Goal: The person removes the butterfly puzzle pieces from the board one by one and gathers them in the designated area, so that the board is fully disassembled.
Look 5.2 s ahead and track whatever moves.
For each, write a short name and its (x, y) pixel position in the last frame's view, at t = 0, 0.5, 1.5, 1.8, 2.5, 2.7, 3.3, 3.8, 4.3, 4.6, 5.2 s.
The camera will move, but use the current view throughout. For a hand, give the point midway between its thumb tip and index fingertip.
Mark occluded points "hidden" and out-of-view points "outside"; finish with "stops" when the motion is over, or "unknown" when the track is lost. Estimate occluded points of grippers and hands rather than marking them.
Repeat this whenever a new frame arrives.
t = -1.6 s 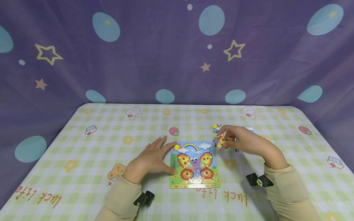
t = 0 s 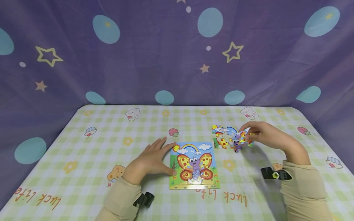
puzzle piece with yellow right wing and purple tab: (243, 139) (250, 137) (252, 140) (253, 142) (253, 145) stops
right hand: (238, 135) (243, 134) (245, 137) (244, 139) (244, 142) (244, 142) (244, 143) (242, 141) (234, 139) (228, 140) (219, 143)

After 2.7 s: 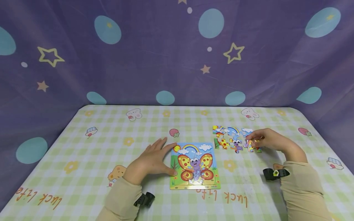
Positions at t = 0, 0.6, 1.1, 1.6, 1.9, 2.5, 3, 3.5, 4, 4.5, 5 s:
right hand: (244, 142) (244, 144) (242, 141) (235, 140) (229, 140) (220, 143) (213, 143) (203, 146) (192, 150) (186, 158) (182, 167)

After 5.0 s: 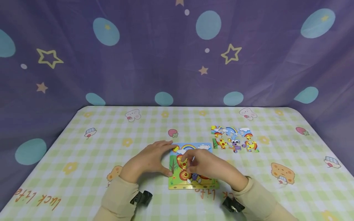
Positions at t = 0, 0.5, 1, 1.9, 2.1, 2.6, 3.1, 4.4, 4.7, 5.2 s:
right hand: (180, 166) (179, 175) stops

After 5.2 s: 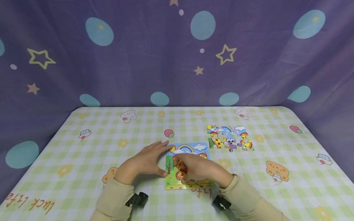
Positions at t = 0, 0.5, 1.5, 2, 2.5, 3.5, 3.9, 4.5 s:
green corner puzzle piece with red lower wing: (177, 176) (177, 176) (179, 175) (177, 175) (178, 175) (177, 175) (177, 174) (185, 174)
right hand: (174, 175) (174, 175) (172, 168) (172, 172) (173, 171) (174, 169) (175, 167) (182, 166)

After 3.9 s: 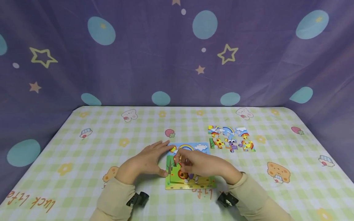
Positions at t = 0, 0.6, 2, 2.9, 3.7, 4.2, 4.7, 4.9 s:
green corner puzzle piece with red lower wing: (178, 174) (185, 175) (208, 155) (220, 154) stops
right hand: (175, 167) (183, 166) (205, 149) (215, 148) (215, 150) stops

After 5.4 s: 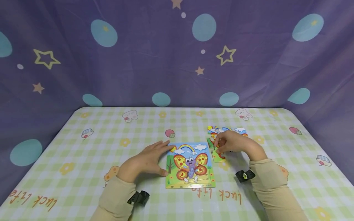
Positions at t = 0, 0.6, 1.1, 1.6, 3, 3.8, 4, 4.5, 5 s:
right hand: (212, 149) (211, 150) (207, 149) (204, 151) (189, 168) (187, 174) stops

